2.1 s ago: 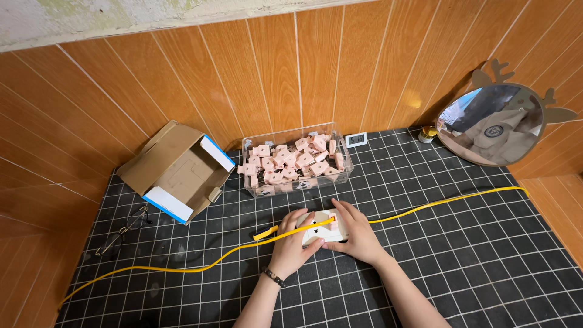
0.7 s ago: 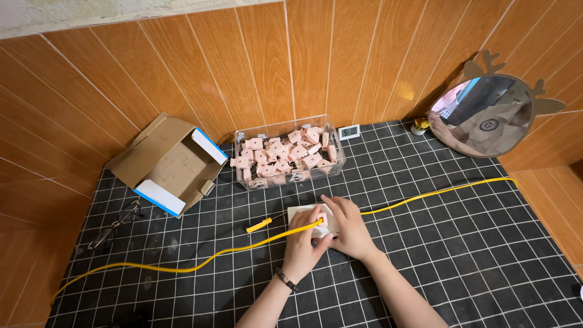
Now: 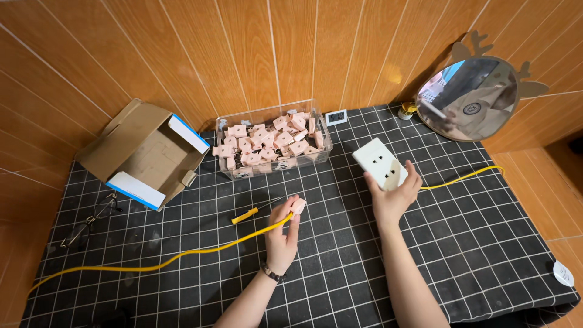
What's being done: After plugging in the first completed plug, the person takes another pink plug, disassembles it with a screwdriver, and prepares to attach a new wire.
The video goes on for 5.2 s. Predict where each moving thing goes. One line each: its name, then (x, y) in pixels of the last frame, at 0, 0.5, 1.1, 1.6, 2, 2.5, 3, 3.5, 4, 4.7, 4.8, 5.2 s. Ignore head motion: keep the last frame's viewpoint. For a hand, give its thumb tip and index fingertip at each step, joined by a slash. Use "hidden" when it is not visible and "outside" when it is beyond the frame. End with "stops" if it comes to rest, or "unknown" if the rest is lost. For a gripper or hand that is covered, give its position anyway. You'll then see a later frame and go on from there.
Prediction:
loose yellow cable: (173, 259) (170, 250) (168, 245) (177, 251) stops
yellow-handled screwdriver: (251, 213) (251, 213) (251, 213) (247, 211) (274, 219) (297, 239) (279, 212) (282, 212) (281, 209) (280, 209) (283, 210) (277, 209)
pink plug body: (298, 206) (300, 203) (305, 191) (321, 188) stops
left hand: (296, 217)/(294, 199) (297, 214)/(294, 203) (308, 221)/(309, 225) (246, 216)/(251, 202) (285, 221)/(282, 211) (302, 245)/(303, 237) (278, 214)/(278, 210) (284, 217)/(288, 214) (279, 217)/(291, 209) (277, 212)/(285, 204) stops
right hand: (368, 174)/(408, 163) (359, 177)/(394, 160) (314, 189)/(303, 186) (330, 178)/(313, 174) (333, 177)/(315, 174) (335, 178)/(316, 177) (337, 181)/(316, 177) (336, 182)/(316, 178) (330, 184)/(322, 178) (326, 190)/(324, 180) stops

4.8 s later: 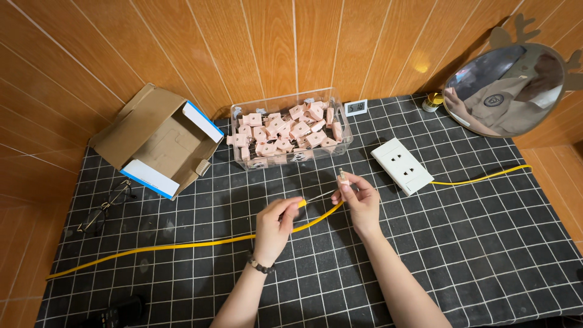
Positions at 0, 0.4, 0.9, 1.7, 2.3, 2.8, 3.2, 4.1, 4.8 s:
left hand: (295, 205)/(301, 198) (293, 205)/(298, 197) (292, 203)/(298, 198) (297, 207)/(297, 193) (287, 197)/(294, 203) (298, 207)/(293, 189) stops

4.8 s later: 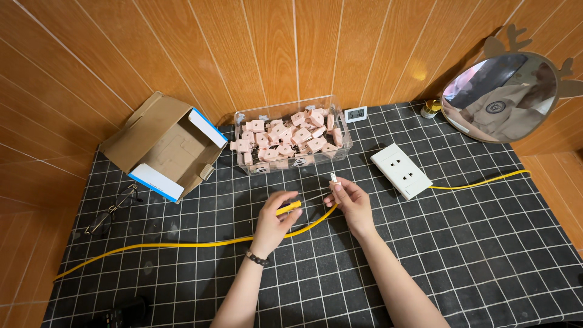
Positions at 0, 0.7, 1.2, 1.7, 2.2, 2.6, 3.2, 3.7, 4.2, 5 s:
yellow-handled screwdriver: (293, 206) (295, 209) (305, 231) (309, 234) (305, 233) stops
pink plug body: (334, 183) (347, 186) (335, 181) (343, 174) (348, 175) (352, 177) (353, 177) stops
pink plug cover half: hidden hidden (352, 187) (359, 183) (366, 179) (370, 174) (361, 170) (353, 167) stops
left hand: (300, 209)/(296, 192) (292, 203)/(297, 205) (312, 232)/(315, 221) (317, 228)/(316, 223) (315, 222)/(314, 219) stops
right hand: (336, 185)/(332, 179) (340, 182)/(339, 178) (350, 179)/(346, 176) (366, 175)/(354, 166) (360, 183)/(369, 169) (368, 176)/(379, 166) (343, 192)/(345, 187) (343, 189)/(343, 185) (313, 215)/(305, 206) (351, 179)/(346, 175)

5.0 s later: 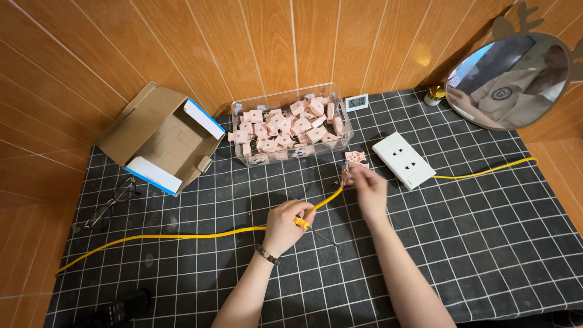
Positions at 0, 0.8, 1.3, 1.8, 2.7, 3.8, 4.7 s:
yellow-handled screwdriver: (303, 223) (297, 198) (306, 219) (304, 220) (302, 216) (298, 203) (297, 203)
metal plug prong: (346, 169) (341, 173) (344, 175) (333, 179) (314, 188) stops
left hand: (315, 212)/(313, 208) (300, 201)/(300, 195) (309, 218)/(309, 211) (311, 212)/(310, 208) (316, 218)/(313, 204) (300, 205)/(306, 191) (305, 204)/(303, 189)
right hand: (352, 169)/(347, 165) (352, 172)/(350, 168) (355, 171)/(350, 169) (333, 185)/(331, 183) (353, 172)/(347, 169) (341, 179)/(341, 177) (339, 179)/(339, 175)

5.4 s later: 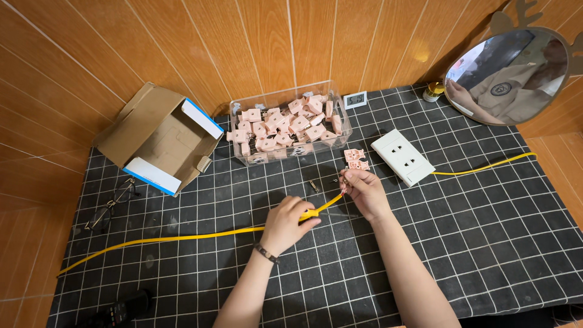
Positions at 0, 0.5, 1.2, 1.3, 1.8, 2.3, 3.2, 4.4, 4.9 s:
loose yellow cable: (202, 236) (203, 236) (202, 245) (202, 244) (199, 250) stops
yellow-handled screwdriver: (310, 214) (309, 215) (315, 229) (314, 225) (309, 219) (305, 216) stops
pink plug body: (359, 166) (359, 166) (359, 166) (359, 166) (359, 166) (356, 167) (349, 170) (327, 203) (327, 206)
metal plug prong: (343, 180) (352, 184) (349, 175) (335, 188) (321, 212) (321, 209) stops
left hand: (317, 220)/(312, 209) (311, 216)/(311, 212) (323, 233)/(320, 227) (324, 226)/(320, 224) (315, 211)/(321, 205) (311, 208)/(314, 207) stops
right hand: (346, 172)/(342, 171) (349, 173)/(346, 176) (354, 170)/(351, 167) (339, 180)/(335, 177) (321, 214)/(315, 207) (351, 173)/(350, 166) (343, 178)/(353, 158) (314, 211)/(312, 209) (313, 213)/(315, 216)

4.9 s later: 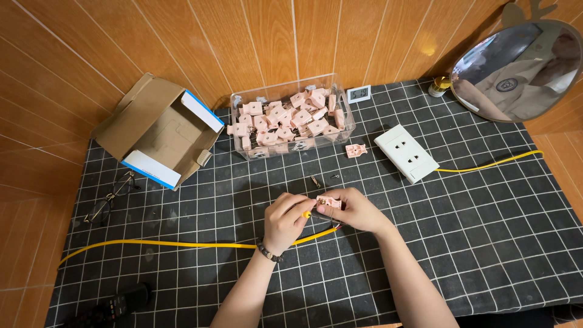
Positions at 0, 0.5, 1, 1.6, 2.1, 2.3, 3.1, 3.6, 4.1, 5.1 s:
yellow-handled screwdriver: (306, 214) (306, 212) (305, 211) (299, 206) (287, 188) (293, 190) (297, 197) stops
pink plug body: (329, 202) (329, 202) (328, 205) (329, 195) (354, 170) (355, 170) (355, 170) (350, 173) (347, 174) (343, 176)
metal plug prong: (321, 202) (320, 201) (321, 204) (318, 192) (349, 165) (349, 165) (349, 165) (343, 167) (340, 169) (336, 169)
left hand: (308, 203)/(316, 202) (308, 201)/(315, 202) (307, 201)/(314, 199) (309, 202)/(310, 188) (293, 194)/(284, 172) (299, 195)/(291, 179) (298, 198)/(298, 195) (298, 197)/(298, 196) (293, 193)/(297, 197) (296, 194)/(297, 189)
right hand: (314, 210)/(317, 212) (316, 207)/(318, 213) (315, 207)/(315, 215) (322, 198)/(315, 195) (347, 169)/(342, 163) (348, 168)/(344, 162) (347, 169)/(345, 161) (342, 173)/(341, 166) (340, 176)/(338, 166) (338, 179)/(338, 167)

